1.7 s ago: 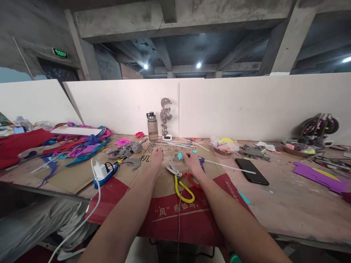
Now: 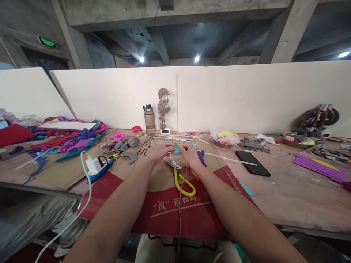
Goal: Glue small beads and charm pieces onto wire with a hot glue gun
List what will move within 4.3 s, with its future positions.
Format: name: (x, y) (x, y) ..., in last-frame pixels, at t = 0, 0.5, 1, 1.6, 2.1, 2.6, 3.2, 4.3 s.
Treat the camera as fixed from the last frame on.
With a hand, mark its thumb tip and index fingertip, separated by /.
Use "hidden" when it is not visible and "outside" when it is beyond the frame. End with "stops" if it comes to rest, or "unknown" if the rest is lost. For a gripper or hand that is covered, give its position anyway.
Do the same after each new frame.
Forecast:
blue hot glue gun: (201, 155) (201, 155) (201, 155) (201, 155) (198, 146) (195, 138) (183, 134) (182, 137)
teal charm on gray cord: (177, 149) (177, 149) (177, 149) (177, 149) (164, 134) (167, 135) stops
left hand: (176, 149)/(176, 149) (177, 150)/(177, 150) (176, 148)/(176, 150) (176, 148)/(177, 149) (162, 132)/(163, 133) (165, 133)/(166, 134) (163, 133)/(165, 134) (166, 134)/(167, 135)

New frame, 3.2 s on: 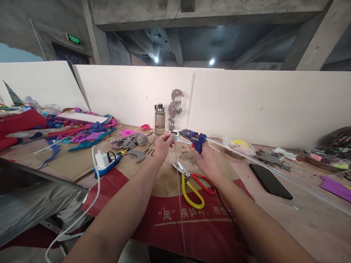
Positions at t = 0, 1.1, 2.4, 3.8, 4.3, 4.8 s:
blue hot glue gun: (196, 139) (194, 143) (194, 143) (198, 156) hidden hidden
teal charm on gray cord: (176, 137) (178, 139) (178, 139) (183, 144) (188, 146) (190, 151)
left hand: (174, 136)/(176, 137) (177, 137)/(178, 138) (178, 138)/(178, 139) (183, 144)/(183, 143) (186, 147)/(187, 147) (188, 149)/(190, 150)
right hand: (194, 148)/(194, 142) (193, 151)/(193, 146) (193, 152)/(194, 147) (201, 155)/(205, 157) (193, 147)/(192, 148) (194, 147)/(191, 147)

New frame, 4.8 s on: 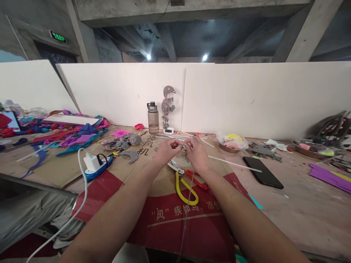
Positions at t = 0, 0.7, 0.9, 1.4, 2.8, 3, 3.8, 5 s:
blue hot glue gun: hidden hidden hidden hidden (196, 154) (197, 152) (187, 138) (184, 140)
teal charm on gray cord: (183, 148) (182, 146) (182, 146) (185, 150) (166, 135) (170, 136) stops
left hand: (181, 146)/(183, 147) (181, 147)/(182, 147) (182, 146)/(183, 147) (187, 150)/(186, 150) (164, 132)/(163, 133) (168, 134)/(168, 135) stops
right hand: (186, 144)/(184, 144) (185, 145)/(184, 147) (185, 146)/(185, 148) (188, 149)/(187, 149) (194, 156)/(204, 160) (195, 156)/(200, 157) (186, 149)/(186, 139) (184, 150)/(185, 143)

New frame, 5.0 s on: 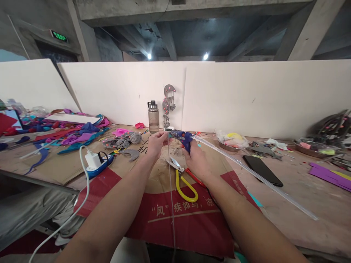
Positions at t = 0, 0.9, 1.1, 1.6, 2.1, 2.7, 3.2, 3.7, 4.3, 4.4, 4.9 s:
blue hot glue gun: (184, 138) (185, 138) (184, 138) (185, 138) (185, 138) (191, 136) (192, 152) (192, 152) hidden hidden hidden
teal charm on gray cord: (169, 135) (170, 136) (171, 136) (171, 136) (170, 135) (170, 135) (177, 138) (183, 142) stops
left hand: (170, 132)/(169, 134) (170, 132)/(169, 134) (171, 133)/(170, 135) (171, 133)/(170, 135) (170, 132)/(169, 135) (169, 133)/(168, 134) (174, 139)/(175, 139) (181, 141)/(181, 142) (182, 142)/(182, 143) stops
right hand: (185, 149)/(186, 142) (185, 149)/(186, 142) (185, 149)/(185, 142) (186, 149)/(185, 144) (185, 149)/(185, 144) (189, 146)/(189, 139) (194, 146)/(197, 146) unknown

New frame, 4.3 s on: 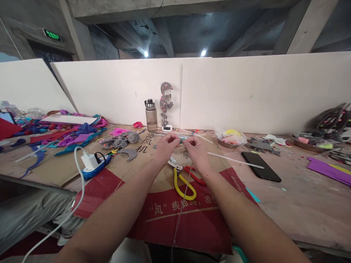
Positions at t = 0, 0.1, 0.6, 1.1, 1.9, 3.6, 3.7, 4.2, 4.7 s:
blue hot glue gun: hidden hidden hidden hidden hidden (199, 135) (199, 131) (189, 132) (184, 135)
teal charm on gray cord: (182, 140) (182, 140) (182, 141) (184, 142) (184, 142) (168, 132) stops
left hand: (179, 140)/(179, 141) (180, 140)/(179, 141) (181, 141)/(180, 142) (184, 142)/(183, 143) (185, 141)/(183, 143) (167, 132)/(166, 133) (167, 132)/(167, 134) (166, 131)/(164, 133) (165, 130)/(164, 132)
right hand: (184, 140)/(186, 144) (184, 140)/(186, 144) (184, 140)/(184, 142) (185, 142)/(186, 145) (186, 142)/(186, 144) (197, 142)/(199, 142) (196, 137)/(198, 138) (185, 142)/(187, 135) (182, 144)/(185, 136)

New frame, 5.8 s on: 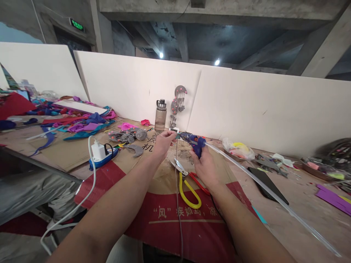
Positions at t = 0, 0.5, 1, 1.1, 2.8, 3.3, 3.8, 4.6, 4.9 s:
blue hot glue gun: (195, 142) (199, 141) (194, 149) (193, 150) (194, 155) stops
teal charm on gray cord: (178, 136) (179, 136) (181, 139) (179, 139) (183, 141) (183, 141) (186, 142) (189, 144) (189, 145)
left hand: (178, 133)/(176, 135) (179, 134)/(177, 135) (180, 137)/(178, 139) (180, 137)/(178, 139) (182, 140)/(182, 141) (182, 139)/(181, 141) (186, 141)/(185, 142) (189, 144)/(186, 144) (189, 144)/(187, 144)
right hand: (193, 150)/(195, 142) (195, 149)/(197, 144) (190, 153)/(193, 156) (190, 154)/(192, 157) (246, 150)/(243, 153) unknown

